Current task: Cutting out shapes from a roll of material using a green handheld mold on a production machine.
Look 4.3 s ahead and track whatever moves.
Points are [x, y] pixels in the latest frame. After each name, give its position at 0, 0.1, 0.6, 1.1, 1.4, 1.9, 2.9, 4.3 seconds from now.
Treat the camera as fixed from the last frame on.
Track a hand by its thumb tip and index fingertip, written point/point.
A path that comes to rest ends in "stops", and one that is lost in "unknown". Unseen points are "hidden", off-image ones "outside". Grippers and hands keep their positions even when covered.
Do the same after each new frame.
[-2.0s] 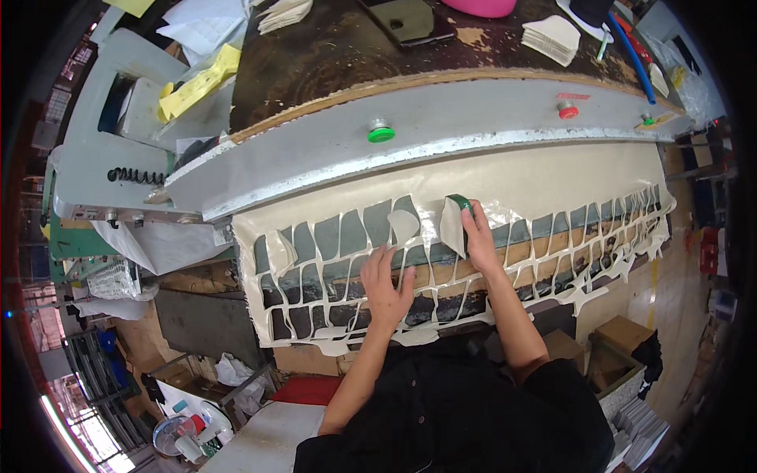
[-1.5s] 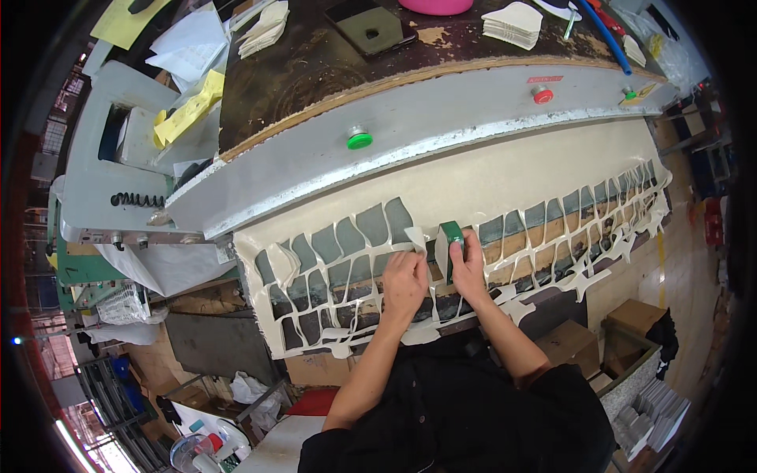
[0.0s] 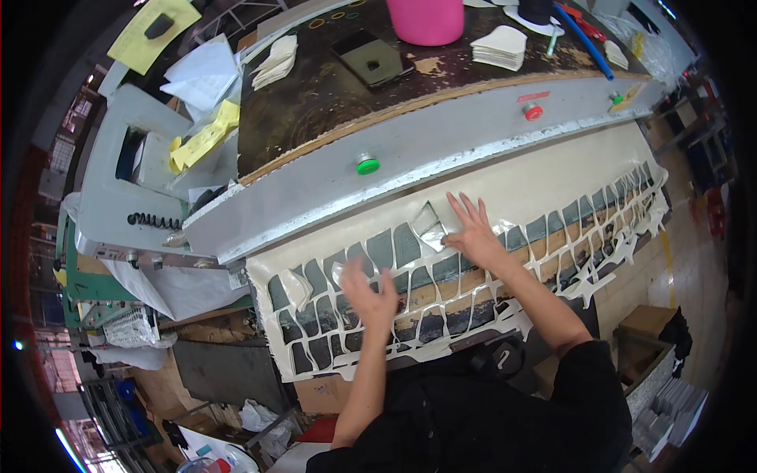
green cutting mold: [429, 227] [427, 229] [429, 236] [433, 229] [421, 212] [421, 212] [421, 212] [451, 222]
cream material sheet with cutouts: [455, 246] [455, 246] [455, 246] [455, 246] [455, 246] [463, 223] [464, 236] [464, 236]
sliding cutting table with gray-green board: [455, 284] [455, 284] [455, 284] [455, 284] [455, 284] [465, 233] [465, 259] [465, 259]
cream cut-out piece: [341, 274] [328, 246] stops
left hand: [385, 272]/[357, 257] [417, 276]/[393, 255] [445, 284]/[423, 254] [444, 278]/[423, 247] [412, 219]/[401, 219] [384, 288]/[377, 290] [396, 292]/[382, 298] [446, 260]/[439, 246]
right hand: [449, 247]/[446, 240] [444, 256]/[443, 247] [436, 264]/[441, 258] [435, 258]/[439, 252] [444, 270]/[452, 248] [444, 305]/[449, 281] [462, 261]/[449, 247] [460, 248]/[461, 226]

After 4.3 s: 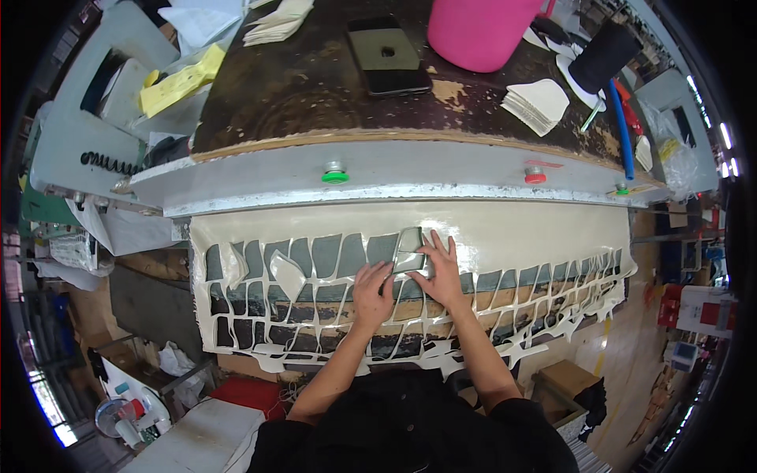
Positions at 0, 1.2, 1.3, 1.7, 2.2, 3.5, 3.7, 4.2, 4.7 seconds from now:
green cutting mold: [410, 251] [413, 245] [413, 245] hidden hidden [412, 236] [466, 256] [426, 294] [440, 249]
cream material sheet with cutouts: [414, 278] [414, 278] [414, 278] [446, 251] [369, 255] [429, 274] stops
sliding cutting table with gray-green board: [414, 305] [414, 305] [414, 305] [447, 262] [371, 267] [425, 300] stops
cream cut-out piece: hidden hidden hidden hidden hidden hidden [457, 272] [398, 326] [411, 271]
left hand: [393, 279]/[390, 264] [400, 281]/[386, 251] [382, 258]/[360, 232] [354, 208]/[343, 215] [382, 301]/[370, 296] [418, 297]/[389, 261] [417, 294]/[398, 264] [390, 268]/[386, 265] [428, 290]/[413, 262]
right hand: [410, 272]/[420, 251] [416, 274]/[433, 243] [419, 285]/[436, 257] [416, 325]/[420, 300] [434, 309]/[447, 288] [395, 243]/[425, 226] [459, 247]/[460, 230] [427, 284]/[418, 279] [432, 271]/[436, 259]

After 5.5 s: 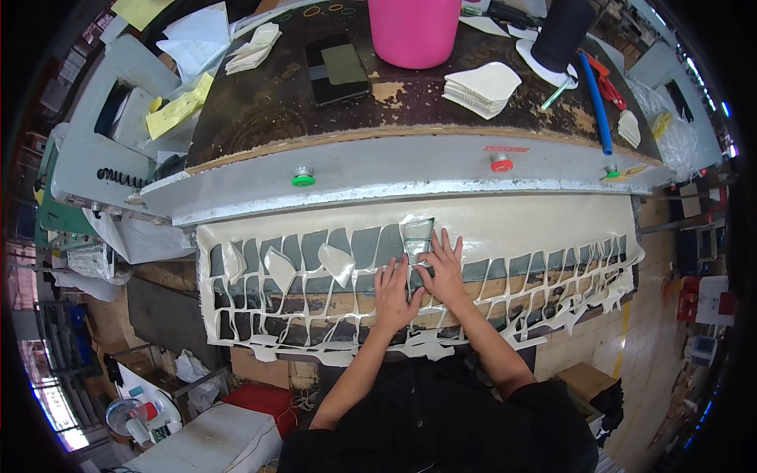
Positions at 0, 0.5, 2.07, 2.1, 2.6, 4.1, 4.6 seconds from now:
green cutting mold: [418, 240] [415, 207] [411, 234] [412, 237] [446, 241] hidden hidden
cream material sheet with cutouts: [420, 272] [422, 247] [435, 268] [435, 268] [435, 268] [444, 245] [435, 247]
sliding cutting table with gray-green board: [420, 298] [422, 253] [441, 287] [441, 287] [441, 287] [448, 247] [438, 248]
left hand: [421, 290]/[405, 257] [299, 179]/[288, 191] [417, 285]/[401, 255] [418, 288]/[402, 257] [426, 287]/[413, 263] [375, 261]/[367, 268] [399, 304]/[389, 287]
right hand: [416, 267]/[422, 259] [426, 302]/[429, 287] [422, 238]/[403, 230] [420, 237]/[400, 231] [441, 251]/[459, 229] [452, 302]/[455, 279] [454, 301]/[454, 285]

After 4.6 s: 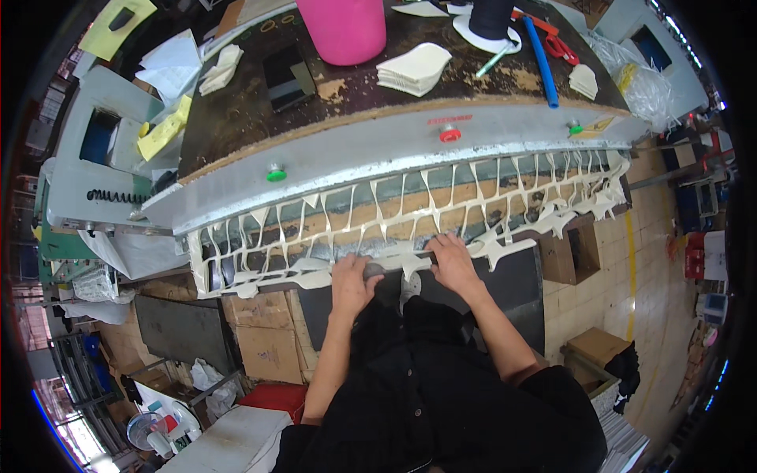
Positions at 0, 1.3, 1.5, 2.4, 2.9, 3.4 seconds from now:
cream material sheet with cutouts: [408, 219] [413, 244] [413, 244] [413, 244] [413, 218] [413, 212]
sliding cutting table with gray-green board: [408, 219] [416, 269] [416, 269] [416, 269] [414, 223] [415, 215]
left hand: [380, 275]/[369, 260] [416, 264]/[399, 237] [434, 253]/[421, 226] [435, 250]/[424, 219] [291, 183]/[290, 200] [380, 278]/[367, 261]
right hand: [433, 267]/[430, 252] [447, 223]/[439, 199] [442, 222]/[436, 191] [435, 231]/[441, 197] [426, 276]/[426, 260] [433, 269]/[434, 248]

